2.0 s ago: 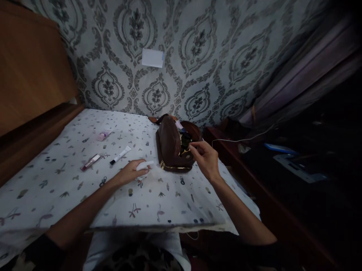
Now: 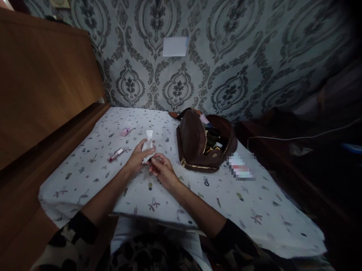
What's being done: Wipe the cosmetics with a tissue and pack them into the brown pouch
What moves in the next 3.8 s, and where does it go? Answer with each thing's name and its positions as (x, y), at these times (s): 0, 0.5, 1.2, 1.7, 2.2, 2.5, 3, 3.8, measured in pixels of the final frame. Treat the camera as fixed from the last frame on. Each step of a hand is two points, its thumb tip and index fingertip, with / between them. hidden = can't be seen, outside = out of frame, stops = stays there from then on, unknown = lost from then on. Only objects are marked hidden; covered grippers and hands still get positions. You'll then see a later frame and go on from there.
white tissue: (148, 153) (138, 149) (151, 152) (141, 151) (152, 159) (153, 160) (153, 161) (135, 145)
white cosmetic tube with black cap: (150, 145) (142, 154) (151, 149) (156, 151) (229, 137) (239, 118) hidden hidden
left hand: (157, 148)/(153, 143) (135, 132)/(139, 137) (161, 153)/(156, 145) (147, 139)/(144, 141) (161, 149)/(156, 150) (162, 151)/(157, 152) (163, 151)/(158, 152) (137, 148)/(140, 143)
right hand: (152, 158)/(154, 158) (145, 165)/(150, 165) (152, 162)/(158, 161) (163, 153)/(164, 154) (258, 131)/(255, 129) (245, 125)/(247, 124) (224, 130)/(219, 129) (189, 151)/(184, 149)

